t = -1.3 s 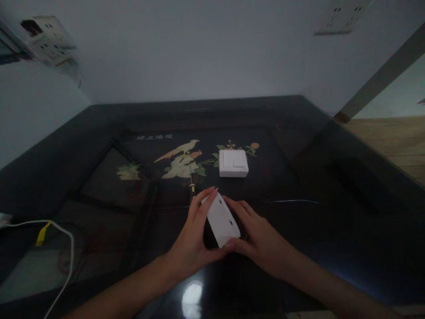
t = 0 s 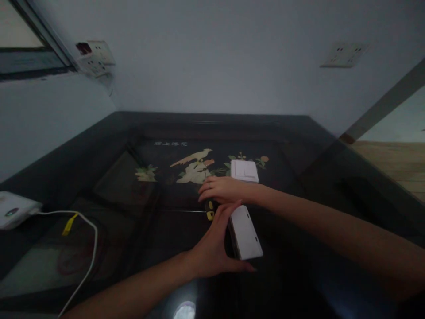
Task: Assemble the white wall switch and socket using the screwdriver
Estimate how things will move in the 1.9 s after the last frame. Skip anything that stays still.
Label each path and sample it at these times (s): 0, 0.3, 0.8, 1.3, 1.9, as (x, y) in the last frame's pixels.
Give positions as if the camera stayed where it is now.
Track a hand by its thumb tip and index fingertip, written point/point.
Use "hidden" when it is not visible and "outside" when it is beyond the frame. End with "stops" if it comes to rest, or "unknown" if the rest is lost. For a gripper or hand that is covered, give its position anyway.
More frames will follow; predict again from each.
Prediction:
white wall socket box: (245, 232) (245, 232) (247, 225) (245, 220) (246, 220)
yellow and black screwdriver: (209, 207) (209, 207) (290, 152) (290, 159) (281, 158)
left hand: (255, 276)/(239, 201) (253, 273)/(236, 200) (256, 256)/(238, 193) (254, 250)/(241, 194) (254, 251)/(242, 194)
right hand: (213, 196)/(202, 201) (206, 199)/(204, 203) (289, 140)/(298, 127) (277, 164)/(293, 143) (267, 163)/(276, 149)

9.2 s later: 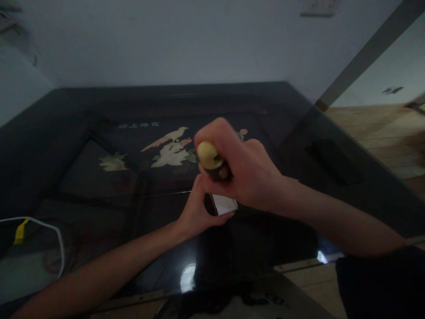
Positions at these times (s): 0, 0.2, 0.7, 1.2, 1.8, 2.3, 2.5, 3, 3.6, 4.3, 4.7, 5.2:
white wall socket box: (224, 202) (222, 194) (222, 194) (222, 193) (223, 203) (222, 198) (223, 201) (218, 191) (214, 192) (209, 194) (206, 188) (210, 192)
yellow and black screwdriver: (214, 162) (254, 156) (262, 152) (269, 149) (218, 152) (242, 161) (218, 154) (348, 109) (285, 167) (284, 168) (291, 164) (290, 159)
left hand: (232, 213)/(224, 186) (231, 214)/(221, 175) (231, 214)/(221, 175) (230, 214)/(222, 175) (230, 213)/(219, 176) (230, 214)/(219, 178) (230, 211)/(219, 177) (226, 211)/(217, 176) (221, 208)/(210, 166) (209, 208)/(211, 187) (205, 202)/(210, 189) (213, 216)/(209, 178)
right hand: (203, 171)/(188, 150) (225, 164)/(229, 147) (228, 167)/(239, 152) (239, 155)/(254, 136) (205, 165)/(198, 151) (211, 173)/(215, 162) (206, 169)/(197, 151) (257, 136)/(280, 123) (283, 151)/(286, 154) (282, 153)/(286, 156) (292, 149)/(295, 152) (292, 152)/(301, 147)

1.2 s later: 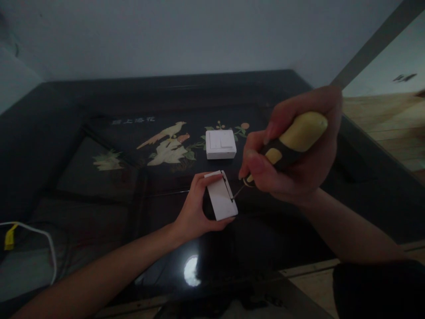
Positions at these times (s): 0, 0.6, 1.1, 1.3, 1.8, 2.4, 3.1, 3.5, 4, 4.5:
white wall socket box: (222, 196) (223, 205) (222, 201) (223, 204) (217, 193) (213, 195) (208, 196) (205, 189) (210, 193) (219, 196)
yellow and black screwdriver: (280, 152) (215, 155) (245, 166) (215, 157) hidden (292, 167) (291, 168) (299, 162) (298, 157) (280, 166)
left hand: (231, 217)/(221, 176) (230, 217)/(219, 176) (231, 217)/(219, 178) (231, 214)/(219, 178) (227, 214)/(217, 177) (221, 211)/(209, 166) (209, 211)/(210, 189) (204, 205)/(209, 191) (213, 218)/(208, 179) (217, 225)/(209, 178)
right hand: (241, 159)/(261, 135) (199, 172)/(190, 155) (207, 182)/(211, 168) (201, 176)/(189, 154) (265, 135)/(300, 118) (290, 149)/(294, 151) (289, 151)/(293, 154) (300, 146)/(304, 149) (301, 149)/(311, 143) (292, 156)/(294, 151)

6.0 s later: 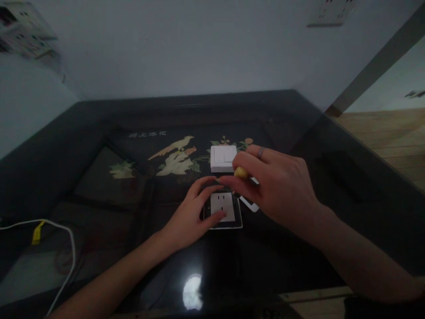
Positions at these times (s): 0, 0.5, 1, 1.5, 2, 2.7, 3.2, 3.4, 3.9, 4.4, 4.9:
left hand: (223, 213)/(222, 188) (215, 194)/(224, 191) stops
right hand: (220, 175)/(238, 174) (231, 171)/(232, 168) (232, 172)/(222, 159) (232, 175)/(226, 169) (226, 181)/(228, 174) (235, 179)/(218, 166) (240, 178)/(221, 167) (230, 179)/(223, 173) (238, 174)/(228, 168) (241, 173)/(223, 166) (242, 174)/(222, 165)

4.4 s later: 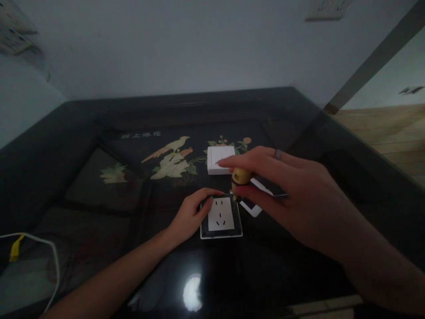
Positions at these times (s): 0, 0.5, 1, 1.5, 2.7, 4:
yellow and black screwdriver: (240, 181) (241, 183) (243, 186) (244, 186) (236, 191) (241, 185)
right hand: (240, 180)/(220, 173) (242, 182)/(218, 172) (244, 186)/(219, 176) (243, 185)/(219, 179) (223, 196)/(218, 179) (237, 189)/(215, 173)

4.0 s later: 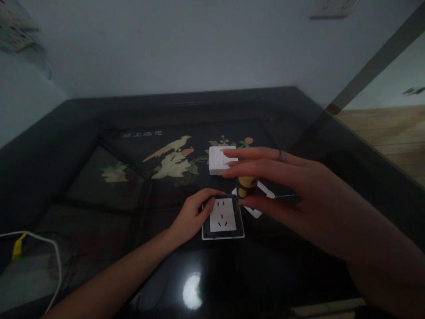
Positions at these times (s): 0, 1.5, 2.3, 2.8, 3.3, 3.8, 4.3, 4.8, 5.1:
right hand: (242, 190)/(219, 174) (237, 192)/(224, 181) (246, 193)/(225, 183) (242, 194)/(229, 181) (242, 194)/(226, 179) (237, 196)/(231, 186) (230, 192)/(223, 174) (237, 189)/(225, 180) (243, 195)/(224, 181)

